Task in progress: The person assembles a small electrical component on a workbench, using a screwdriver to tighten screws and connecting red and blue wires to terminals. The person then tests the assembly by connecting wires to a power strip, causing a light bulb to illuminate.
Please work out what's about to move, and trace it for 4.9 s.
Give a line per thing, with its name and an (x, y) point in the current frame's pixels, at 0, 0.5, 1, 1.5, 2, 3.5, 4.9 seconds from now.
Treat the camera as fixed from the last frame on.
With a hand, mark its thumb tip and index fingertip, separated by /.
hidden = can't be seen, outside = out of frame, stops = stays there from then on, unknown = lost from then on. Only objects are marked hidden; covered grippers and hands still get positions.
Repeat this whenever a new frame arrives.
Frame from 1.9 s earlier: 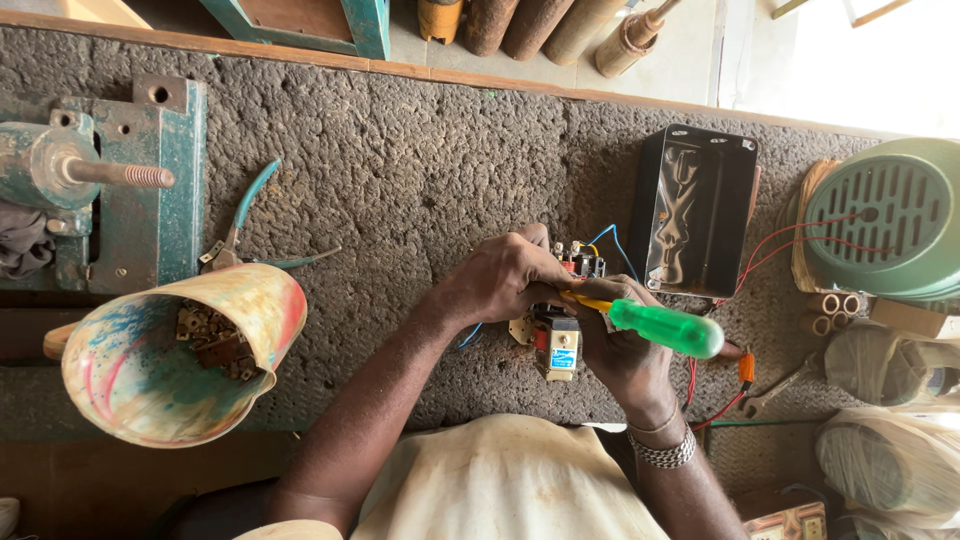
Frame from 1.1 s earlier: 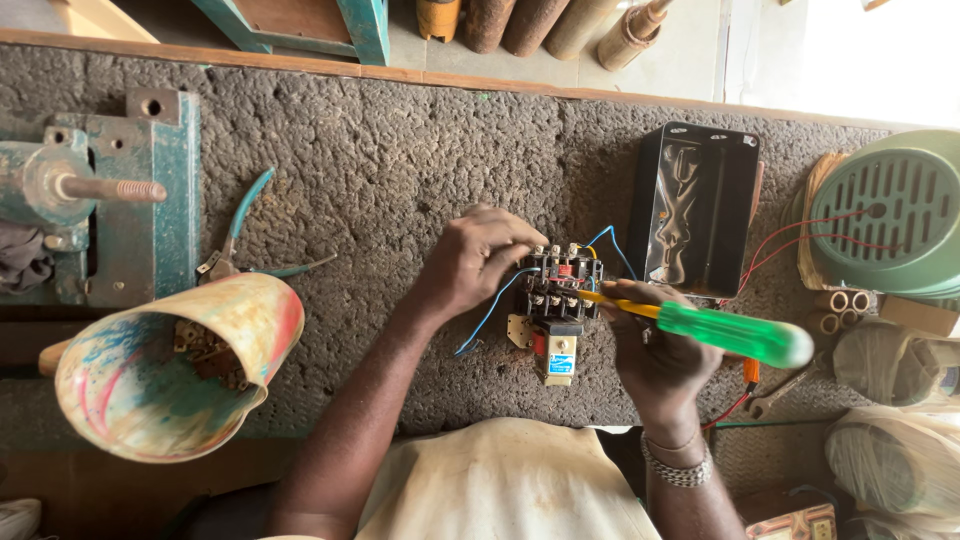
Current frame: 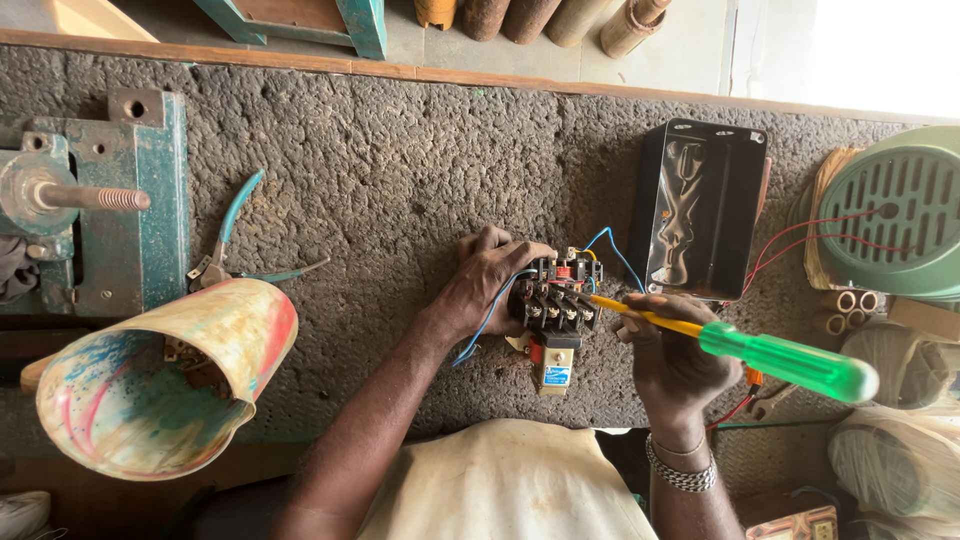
green-handled screwdriver with yellow shaft: (723, 341) (678, 358) (660, 361) (650, 371) (654, 335) (689, 356) (661, 340)
relay block with red button and blue and yellow wires: (562, 272) (564, 271) (563, 273) (562, 273) (564, 270) (553, 226) (553, 226)
left hand: (539, 335)/(555, 255) (538, 331)/(555, 254) (539, 333)/(555, 252) (537, 335)/(556, 253) (533, 329)/(557, 251) (588, 303)/(614, 291) (585, 312)/(613, 303)
right hand: (633, 316)/(656, 299) (602, 320)/(622, 315) (589, 324)/(606, 320) (591, 332)/(583, 315) (676, 377)/(690, 309) (843, 433)/(841, 376) (683, 350)/(742, 342)

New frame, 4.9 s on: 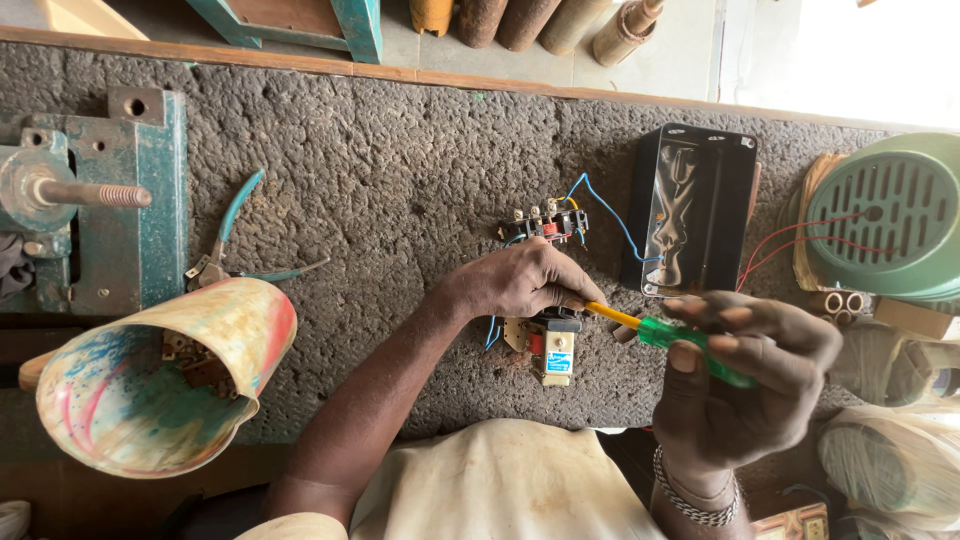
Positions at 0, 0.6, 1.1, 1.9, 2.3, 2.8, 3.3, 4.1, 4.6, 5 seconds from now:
green-handled screwdriver with yellow shaft: (660, 333) (648, 339) (636, 345) (653, 320) (679, 350) (657, 335) (634, 342) (621, 334) (635, 341) (640, 361)
relay block with red button and blue and yellow wires: (547, 226) (543, 250) stops
left hand: (580, 310)/(607, 300) (512, 313)/(529, 287) (514, 318)/(530, 295) (508, 316)/(533, 288) (508, 320)/(517, 292) stops
right hand: (682, 342)/(738, 333) (649, 361)/(760, 363) (659, 384)/(719, 369) (652, 342)/(744, 334) (693, 362)/(798, 383) (665, 344)/(763, 354) (632, 369)/(723, 372) (612, 390)/(651, 385) (632, 357)/(720, 367) (649, 397)/(690, 393)

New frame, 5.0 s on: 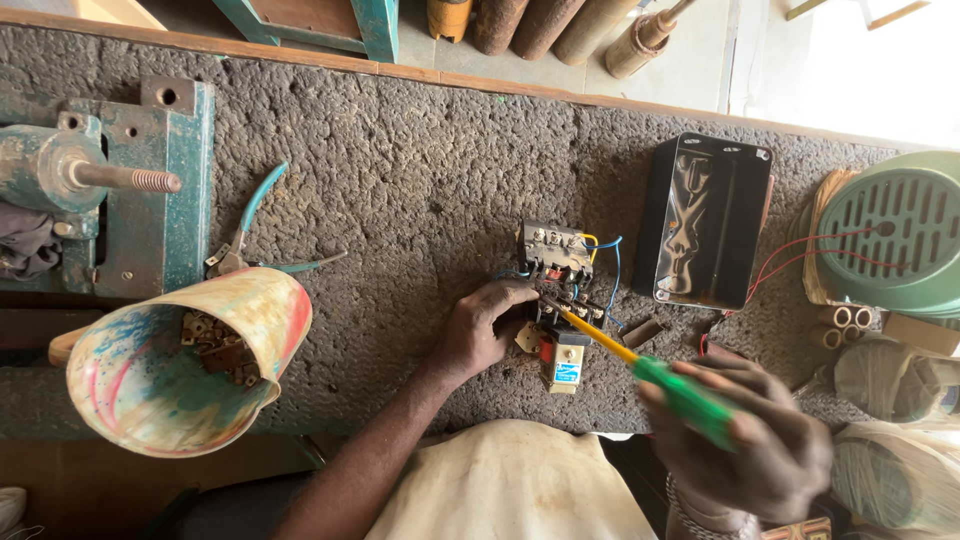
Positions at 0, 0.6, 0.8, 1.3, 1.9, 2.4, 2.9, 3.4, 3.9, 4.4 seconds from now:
green-handled screwdriver with yellow shaft: (651, 370) (646, 341) (670, 335) (658, 322) stops
black contactor with blue label: (567, 339) (565, 338) (565, 338) (561, 337) (558, 357) (560, 366) (562, 366) (559, 364) (553, 361) (553, 359)
relay block with red button and blue and yellow wires: (555, 252) (557, 258) (555, 249) (553, 244) (559, 286) (558, 293) (562, 293) (562, 298) (557, 296) (553, 291)
left hand: (521, 320)/(532, 293) (515, 269)/(541, 246) (538, 260)/(541, 230) (540, 263)/(536, 233) (539, 303)/(542, 270) (538, 308)/(542, 278) (540, 307)/(546, 281) (532, 319)/(541, 287) (527, 317)/(542, 282) (522, 299)/(543, 276)
right hand: (660, 402)/(701, 397) (619, 322)/(622, 295) (614, 329)/(623, 295) (582, 330)/(585, 304) (581, 340)/(586, 323) (580, 346)/(586, 331) (580, 349)/(587, 331) (579, 346)/(585, 327) (575, 342)/(587, 325) (575, 339)/(586, 323)

